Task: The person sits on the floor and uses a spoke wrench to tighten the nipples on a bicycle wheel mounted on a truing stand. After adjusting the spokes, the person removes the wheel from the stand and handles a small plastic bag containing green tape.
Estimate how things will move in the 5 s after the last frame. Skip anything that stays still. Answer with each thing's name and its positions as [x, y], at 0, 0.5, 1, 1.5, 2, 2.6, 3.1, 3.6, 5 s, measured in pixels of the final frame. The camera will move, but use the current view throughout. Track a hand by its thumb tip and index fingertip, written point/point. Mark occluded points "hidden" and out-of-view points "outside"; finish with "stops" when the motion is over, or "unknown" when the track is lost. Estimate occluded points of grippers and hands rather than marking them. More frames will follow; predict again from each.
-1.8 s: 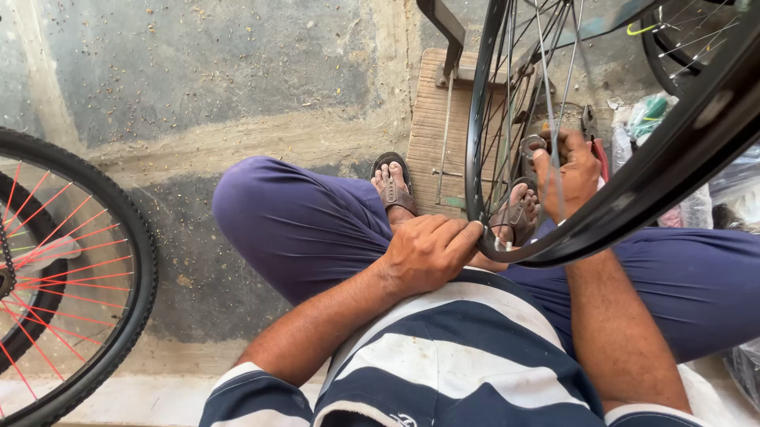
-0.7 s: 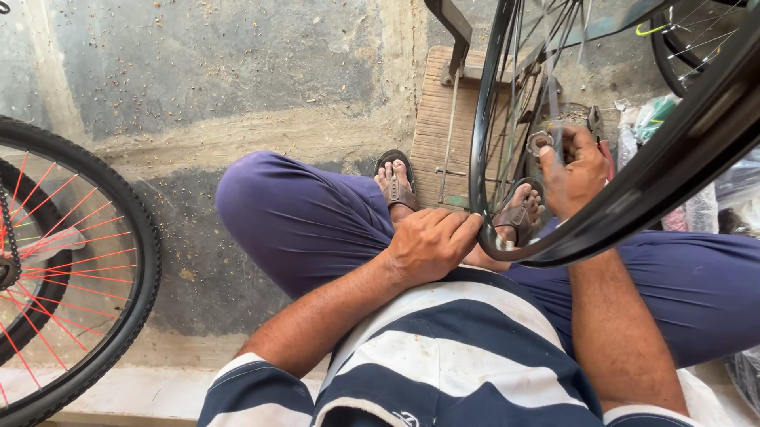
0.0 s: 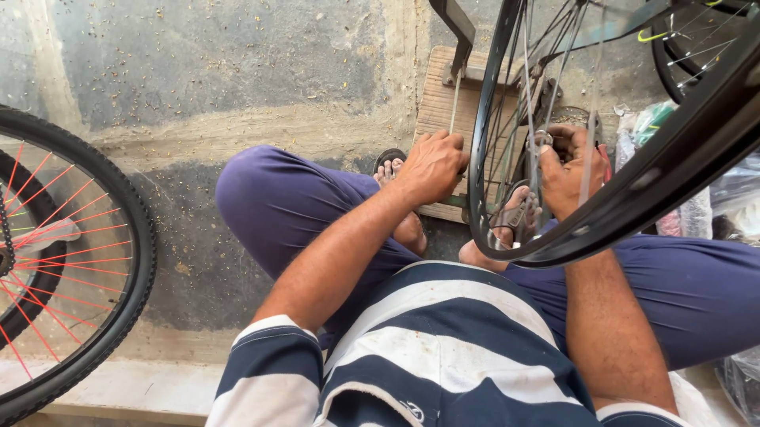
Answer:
black spoked bicycle wheel without tire: [588, 95] [595, 96] [597, 93] [599, 89] [608, 85] [613, 38] [622, 40] [596, 55] [607, 57]
small round metal spoke wrench: [540, 141] [538, 142] [540, 143] [499, 169] [487, 172] [491, 189] [494, 189] [492, 185] [500, 184]
left hand: [457, 169]/[460, 169] [453, 172]/[459, 169] [453, 174]/[459, 166] [470, 224]/[467, 210] [464, 180]/[469, 170] [494, 191]/[500, 167] [496, 166]/[496, 142] [513, 164]/[504, 110] [510, 156]/[517, 138]
right hand: [547, 146]/[555, 129] [547, 148]/[556, 133] [545, 147]/[549, 130] [501, 174]/[502, 154] [489, 179]/[491, 159] [500, 203]/[508, 191] [504, 188]/[502, 172] [498, 180]/[493, 165] [500, 184]/[498, 168]

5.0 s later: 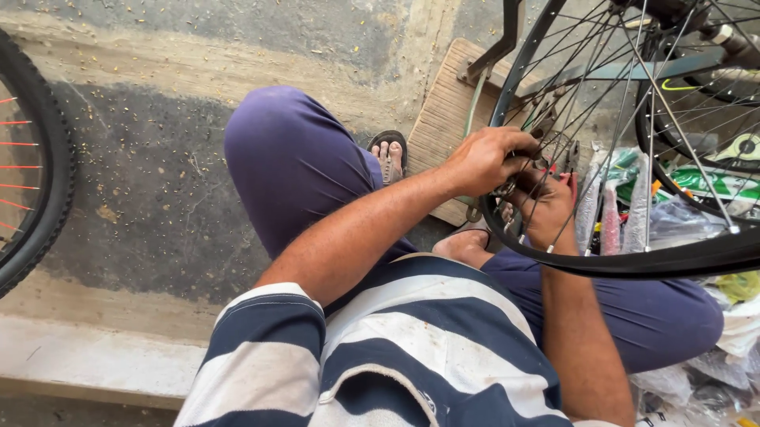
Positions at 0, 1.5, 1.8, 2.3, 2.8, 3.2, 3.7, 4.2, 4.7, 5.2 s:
black spoked bicycle wheel without tire: [641, 95] [646, 93] [656, 113] [628, 122] [680, 123] [638, 130] [643, 108] [634, 96] [655, 88] [647, 92]
small round metal spoke wrench: [505, 190] hidden hidden hidden [531, 174] [516, 176] [499, 180] [495, 180] [503, 207] [496, 183]
left hand: [525, 165]/[534, 149] [540, 162]/[531, 100] [531, 164]/[527, 104] [526, 162]/[524, 104] [543, 277]/[550, 246] [486, 241]/[500, 221] [488, 243]/[503, 220] [483, 244]/[499, 222] [521, 263]/[531, 245] [497, 253]/[508, 231]
right hand: [506, 190]/[506, 173] [523, 174]/[522, 164] [494, 176]/[499, 163] [482, 169]/[493, 156] [538, 183]/[539, 164] [545, 172]/[542, 151] [503, 179]/[499, 164] [493, 185]/[492, 168] [518, 216]/[492, 193] [498, 190]/[491, 173]

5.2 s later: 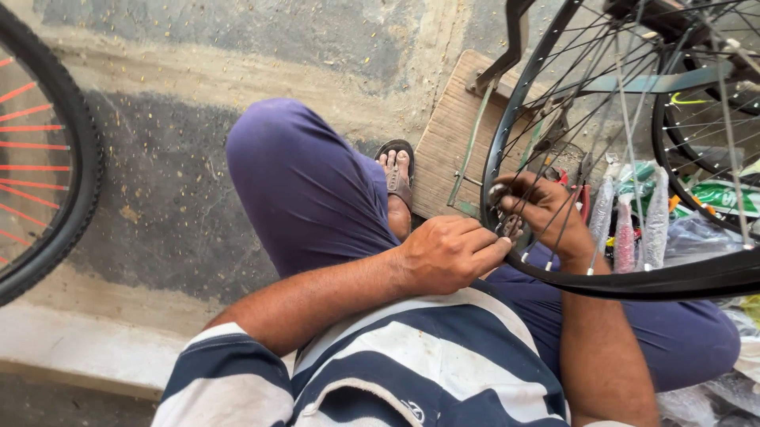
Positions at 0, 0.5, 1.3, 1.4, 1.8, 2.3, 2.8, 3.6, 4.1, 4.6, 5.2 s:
black spoked bicycle wheel without tire: [647, 107] [676, 121] [653, 136] [649, 136] [656, 136] [666, 138] [682, 128] [674, 140] [681, 131] [678, 126] [660, 137]
small round metal spoke wrench: [499, 195] [502, 188] [495, 184] [498, 183] [523, 178] [494, 186] [498, 187] [495, 180] [503, 176] [502, 171] [565, 172]
left hand: [494, 265]/[505, 243] [494, 262]/[505, 242] [496, 262]/[511, 243] [495, 263]/[508, 243] [492, 261]/[510, 240] [513, 274]/[523, 249] [531, 285]/[542, 255] [511, 274]/[527, 250] [518, 279]/[536, 253] [517, 280]/[531, 252] [503, 255]/[515, 236]
right hand: [501, 201]/[494, 184] [495, 190]/[510, 184] [484, 189]/[499, 185] [486, 191]/[493, 175] [517, 189]/[517, 167] [493, 198]/[487, 175] [482, 195]/[498, 176] [498, 180]/[491, 167] [492, 182]/[506, 170] [494, 180]/[506, 161] [555, 184]/[571, 166]

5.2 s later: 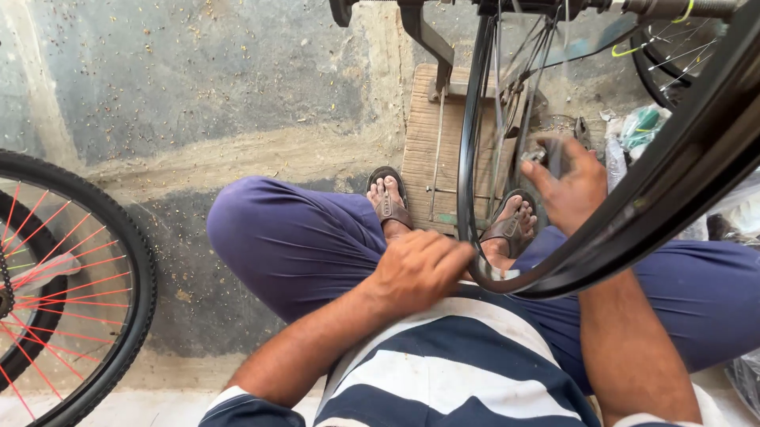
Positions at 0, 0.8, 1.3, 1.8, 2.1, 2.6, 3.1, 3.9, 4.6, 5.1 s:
black spoked bicycle wheel without tire: [582, 107] [582, 102] outside [626, 14] [568, 104] [578, 107] [582, 105] [579, 106] [573, 99] [567, 87]
small round metal spoke wrench: [534, 155] [543, 175] [535, 177] [528, 179] [524, 181] [503, 201] [505, 204] [506, 202] [520, 187] [493, 193]
left hand: [471, 262]/[474, 242] [460, 261]/[466, 238] [472, 269]/[473, 227] [498, 269]/[536, 173] [426, 222]/[434, 210] [445, 271]/[445, 245] [467, 279]/[457, 243] [470, 266]/[468, 243] [462, 221]/[465, 197] [499, 171]/[480, 117]
right hand: [527, 170]/[539, 147] [534, 182]/[548, 163] [524, 173]/[534, 156] [529, 173]/[556, 151] [529, 173]/[527, 162] [503, 199]/[500, 199] [506, 196]/[499, 197] [507, 195]/[503, 199] [521, 183]/[517, 173] [495, 189]/[493, 183]

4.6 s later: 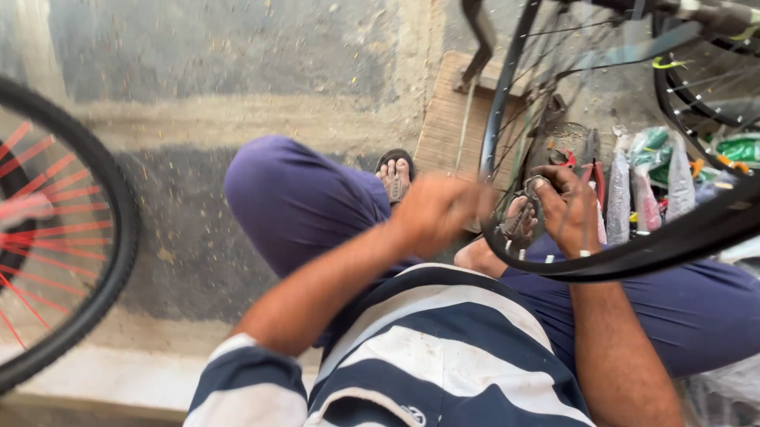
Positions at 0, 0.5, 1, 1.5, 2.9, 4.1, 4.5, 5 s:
black spoked bicycle wheel without tire: [623, 101] [613, 90] [620, 89] [630, 78] [621, 77] [633, 67] [640, 100] [617, 112]
small round metal spoke wrench: [536, 186] [513, 188] [496, 179] [510, 210] hidden [489, 184] [525, 169] [540, 164]
left hand: [489, 209]/[494, 186] [531, 165]/[513, 110] [512, 145]/[514, 131] [511, 198]/[500, 170] [522, 170]/[528, 156] [500, 199]/[488, 174] [536, 291]/[532, 259] [478, 246]/[487, 226]
right hand: [538, 182]/[534, 172] [516, 184]/[514, 177] [493, 186]/[497, 176] [508, 224]/[511, 210] [523, 179]/[528, 162] [497, 189]/[500, 176] [526, 168]/[536, 159] [542, 165]/[555, 157]

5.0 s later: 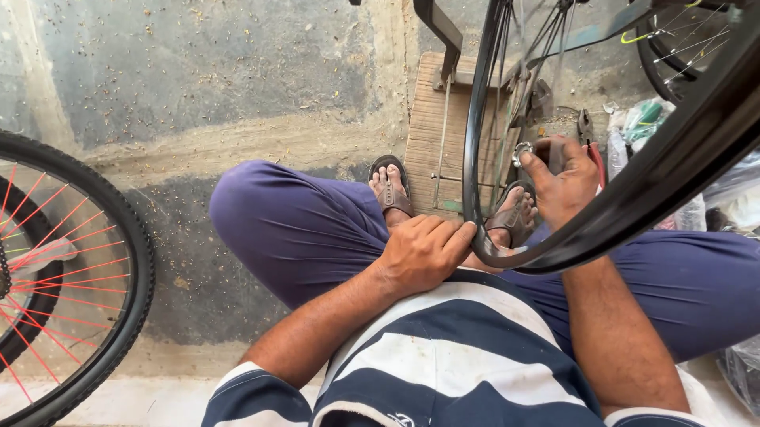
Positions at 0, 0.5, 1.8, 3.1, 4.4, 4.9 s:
black spoked bicycle wheel without tire: [582, 95] [580, 96] [584, 96] [574, 65] [596, 79] [579, 97]
small round metal spoke wrench: [522, 154] [520, 156] [520, 157] [495, 175] [497, 146] [531, 164]
left hand: [464, 244]/[470, 223] [466, 245]/[470, 225] [461, 243]/[469, 220] [502, 134]/[484, 98] [496, 219]/[497, 188] [460, 235]/[465, 215]
right hand: [525, 155]/[537, 146] [521, 157]/[532, 149] [521, 158]/[532, 152] [498, 175]/[497, 160] [496, 151]/[502, 131] [535, 167]/[543, 150]

